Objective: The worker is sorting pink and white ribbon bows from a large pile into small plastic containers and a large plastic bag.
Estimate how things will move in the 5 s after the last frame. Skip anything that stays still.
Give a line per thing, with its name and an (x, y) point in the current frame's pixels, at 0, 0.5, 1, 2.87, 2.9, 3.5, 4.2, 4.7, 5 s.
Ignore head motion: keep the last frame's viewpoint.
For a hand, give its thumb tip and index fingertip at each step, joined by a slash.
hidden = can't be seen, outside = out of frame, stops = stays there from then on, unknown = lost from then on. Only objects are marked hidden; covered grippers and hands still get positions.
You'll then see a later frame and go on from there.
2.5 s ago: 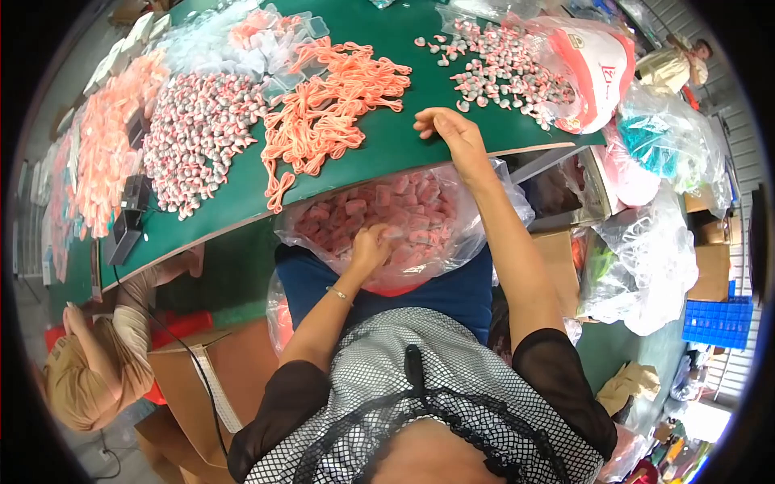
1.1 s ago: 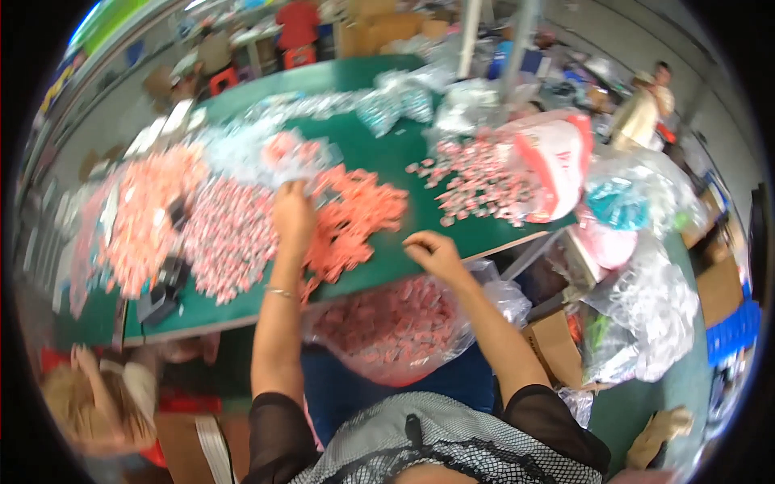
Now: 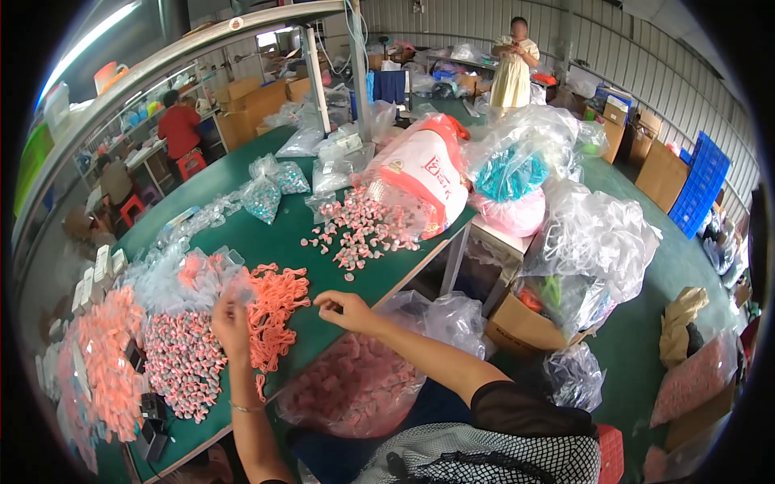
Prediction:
small clear plastic hinged case: (240, 290) (314, 322) (325, 319) stops
small coiled orange cord: hidden hidden hidden hidden hidden hidden (326, 309) (320, 330) (326, 326)
left hand: (235, 302)/(234, 292) (322, 334)/(315, 325) (322, 342)/(319, 333) (328, 327)/(323, 324) (330, 326)/(325, 324) (338, 332)/(321, 321) (336, 335)/(320, 322) stops
right hand: (320, 316)/(316, 305) (325, 317)/(321, 314) (336, 316)/(330, 312) (341, 317)/(339, 314) (340, 320)/(339, 316) (318, 303)/(316, 297) (337, 303)/(334, 298) (333, 325)/(330, 321) (335, 321)/(331, 318)

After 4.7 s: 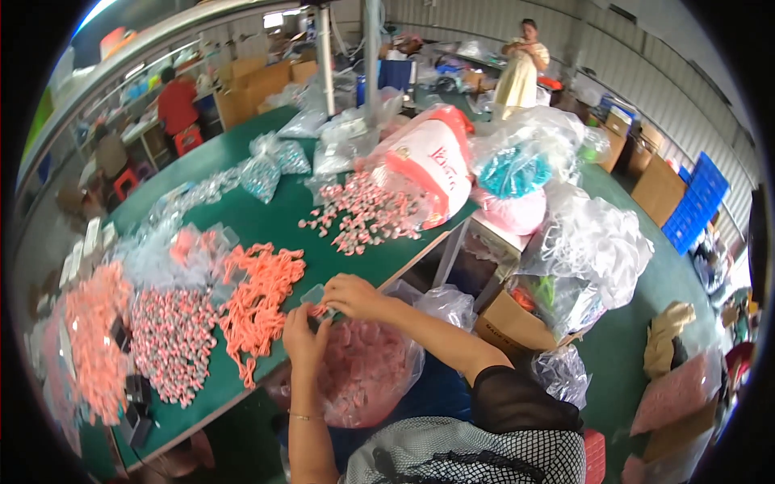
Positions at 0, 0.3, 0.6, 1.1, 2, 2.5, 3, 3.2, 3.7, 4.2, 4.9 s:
small clear plastic hinged case: (316, 302) (320, 299) (319, 300) (320, 298) (326, 298) (328, 305) (326, 304) (325, 305) (322, 309) (323, 308) (329, 325)
left hand: (329, 322)/(310, 303) (328, 319)/(314, 305) (327, 318)/(312, 304) (329, 319)/(315, 302) (335, 316)/(312, 299) (331, 315)/(312, 300) (323, 313)/(319, 312) (330, 321)/(320, 311) (319, 321)/(315, 317) (319, 314)/(311, 301) (323, 330)/(322, 323)
right hand: (329, 306)/(327, 303) (332, 303)/(328, 300) (335, 308)/(330, 303) (339, 308)/(331, 300) (328, 285)/(325, 278) (339, 299)/(338, 293) (341, 305)/(336, 298) (339, 305)/(334, 299) (334, 312)/(332, 305) (334, 313)/(332, 306) (335, 328)/(334, 318)

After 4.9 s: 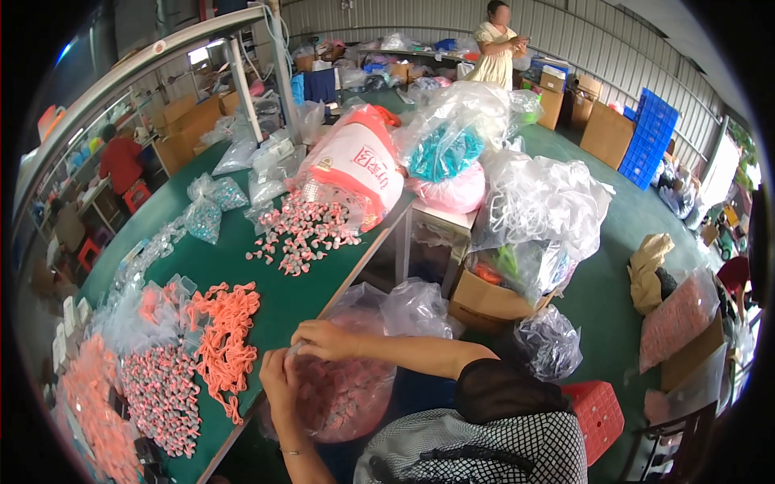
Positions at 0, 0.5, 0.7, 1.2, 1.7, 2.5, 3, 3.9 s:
left hand: (289, 357)/(287, 351) (342, 395)/(336, 396) (342, 401)/(332, 400) (348, 402)/(336, 398) (343, 399)/(336, 395) (265, 325)/(261, 311) (267, 326)/(263, 311) (274, 322)/(269, 311)
right hand: (300, 352)/(297, 343) (341, 386)/(331, 378) (334, 381)/(327, 375) (284, 325)/(280, 321) (278, 321)/(277, 321) stops

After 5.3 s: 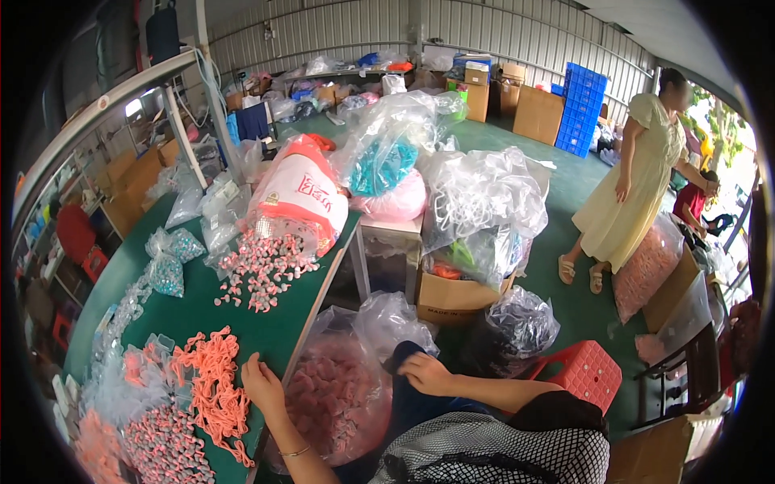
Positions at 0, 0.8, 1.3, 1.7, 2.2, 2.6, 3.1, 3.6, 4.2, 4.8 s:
right hand: (409, 380)/(401, 373) (414, 400)/(410, 385) (412, 399)/(408, 385) (411, 398)/(407, 384) (414, 398)/(409, 384) (418, 398)/(413, 384) (417, 398)/(412, 384) (415, 398)/(411, 384) (410, 399)/(405, 385) unknown

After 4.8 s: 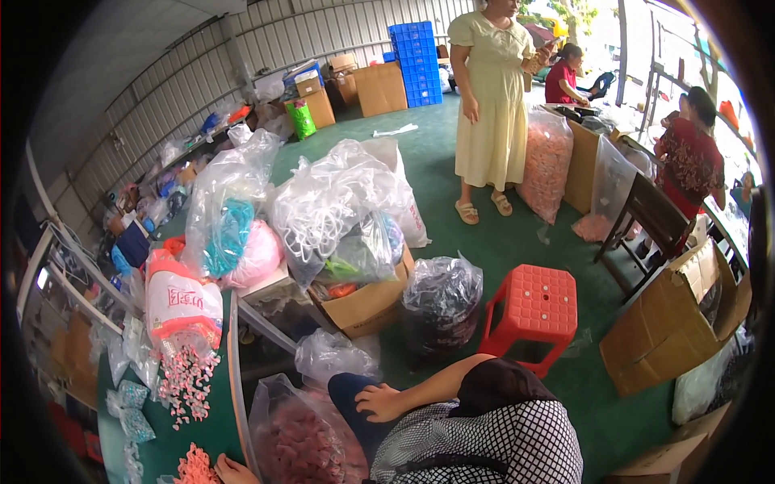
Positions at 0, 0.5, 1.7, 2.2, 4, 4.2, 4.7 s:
left hand: (224, 458)/(222, 454) (225, 458)/(222, 455) (232, 466)/(230, 462) (232, 465)/(229, 460) outside outside outside

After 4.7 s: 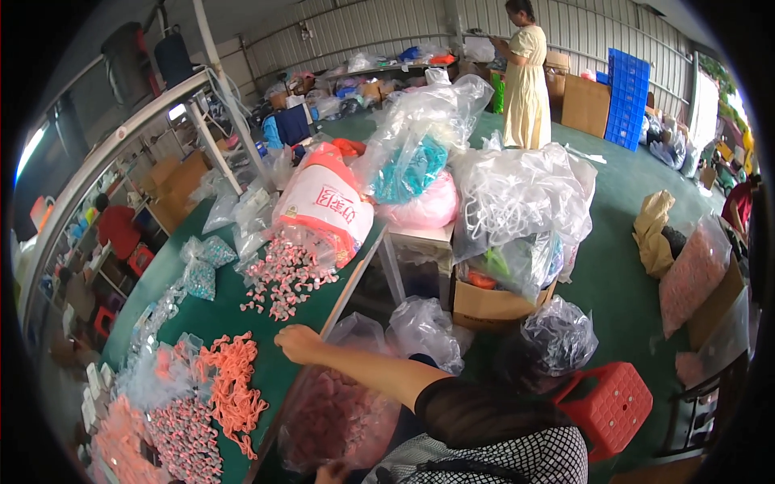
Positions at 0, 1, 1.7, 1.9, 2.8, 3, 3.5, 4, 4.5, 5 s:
left hand: (340, 464)/(340, 460) (288, 379)/(287, 374) (289, 379)/(289, 374) (290, 379)/(288, 373) (288, 381)/(287, 375) stops
right hand: (284, 348)/(281, 346) (291, 342)/(288, 341) (293, 343)/(289, 343) (349, 371)/(343, 364) (433, 385)/(433, 385) (430, 389)/(433, 388) (434, 421)/(442, 418) (435, 417)/(441, 415) (437, 360)/(440, 346) (509, 366)/(518, 359)

